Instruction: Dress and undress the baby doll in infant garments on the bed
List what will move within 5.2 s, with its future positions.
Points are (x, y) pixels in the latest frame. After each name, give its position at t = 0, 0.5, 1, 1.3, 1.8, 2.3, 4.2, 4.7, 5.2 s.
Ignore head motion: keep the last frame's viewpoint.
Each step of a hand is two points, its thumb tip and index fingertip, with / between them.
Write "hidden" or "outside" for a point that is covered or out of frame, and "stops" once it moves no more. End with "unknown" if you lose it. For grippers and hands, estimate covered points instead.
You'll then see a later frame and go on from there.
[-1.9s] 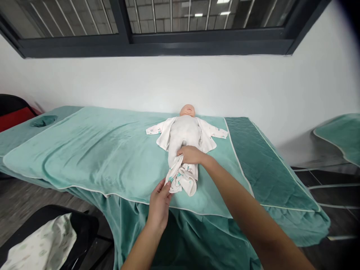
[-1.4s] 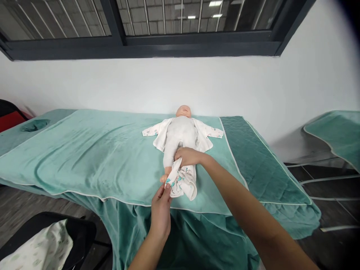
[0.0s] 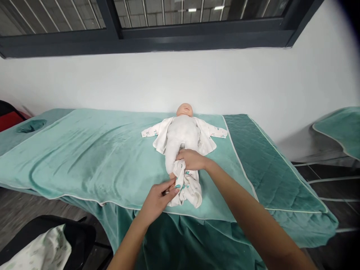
white printed baby pants: (187, 186) (186, 187) (186, 186) (187, 187) (177, 184) (176, 176) (178, 177) (176, 177) (175, 178)
left hand: (177, 189)/(179, 180) (172, 191)/(170, 178) (177, 185)/(175, 178) (175, 184)/(178, 185) (164, 158)/(164, 167) (166, 141)/(163, 149) (163, 165)/(162, 171) stops
right hand: (179, 168)/(180, 167) (179, 170)/(177, 167) (179, 169)/(178, 166) (179, 170)/(179, 167) (177, 174)/(178, 166) (175, 160)/(177, 158) unknown

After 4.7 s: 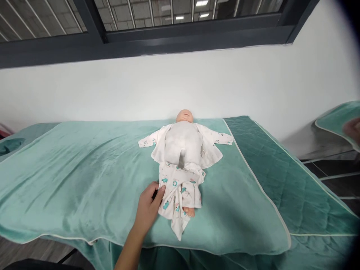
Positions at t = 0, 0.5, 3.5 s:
white printed baby pants: (179, 192) (178, 193) (177, 202)

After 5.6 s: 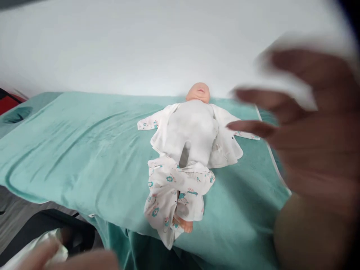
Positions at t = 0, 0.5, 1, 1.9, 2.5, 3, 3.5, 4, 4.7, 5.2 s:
white printed baby pants: (177, 194) (173, 198) (171, 192) (192, 175) (185, 168) (184, 172) (182, 168) (183, 171) (185, 170) (184, 168)
baby doll in white shirt: (192, 127) (192, 127) (193, 126) (188, 109) stops

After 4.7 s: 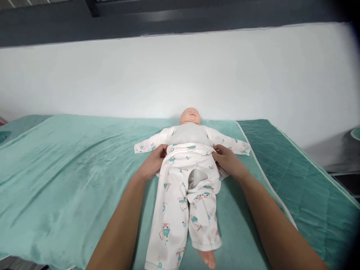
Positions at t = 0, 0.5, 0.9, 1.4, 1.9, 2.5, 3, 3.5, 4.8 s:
white printed baby pants: (186, 194) (185, 190) (188, 187) (187, 187) (185, 189) (185, 189) (187, 191) (187, 191) (190, 186)
left hand: (174, 159)/(174, 152) (169, 161)/(171, 153) (174, 156)/(175, 149) (178, 155)/(176, 147) (176, 155)/(176, 146) (175, 156)/(176, 151) (168, 150)/(167, 148) (174, 151)/(177, 149) (170, 163)/(176, 156)
right hand: (211, 154)/(211, 154) (206, 156)/(211, 149) (207, 154)/(212, 147) (213, 153)/(213, 148) (211, 148)/(213, 152) (206, 157)/(208, 152) (212, 147)/(211, 146) (209, 153)/(212, 158) (205, 149)/(205, 142)

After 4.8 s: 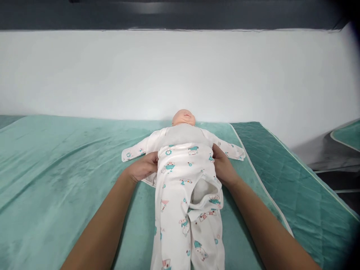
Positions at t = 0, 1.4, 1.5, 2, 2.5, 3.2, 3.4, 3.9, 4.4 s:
white printed baby pants: (186, 200) (184, 200) (184, 200) (184, 202) (183, 200) (184, 193) (182, 196) (182, 191) (182, 193)
left hand: (164, 173)/(170, 164) (165, 157)/(168, 156) (159, 152)/(161, 148) (175, 157)/(173, 155) (171, 143)/(168, 142) (180, 137)/(178, 143) (181, 144)/(174, 150) (171, 134)/(159, 140) (165, 138)/(159, 146)
right hand: (201, 157)/(202, 148) (207, 153)/(206, 148) (210, 151)/(209, 148) (202, 157)/(203, 156) (199, 147)/(200, 155) (179, 139)/(189, 139) (181, 147)/(189, 142) (201, 134)/(200, 138) (201, 143)/(201, 143)

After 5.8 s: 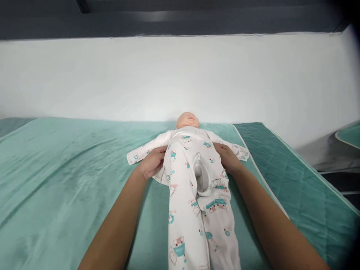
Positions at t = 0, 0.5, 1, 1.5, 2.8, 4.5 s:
white printed baby pants: (197, 195) (199, 198) (190, 196) (186, 193) (197, 192) (195, 190)
left hand: (173, 158)/(178, 150) (177, 166)/(183, 159) (178, 158)/(179, 153) (178, 148)/(177, 154) (175, 146)/(182, 150) (178, 152)/(178, 150)
right hand: (208, 147)/(212, 154) (211, 161)/(210, 154) (207, 155)/(207, 152) (205, 150)/(207, 157) (205, 152)/(202, 151) (207, 150)/(204, 145)

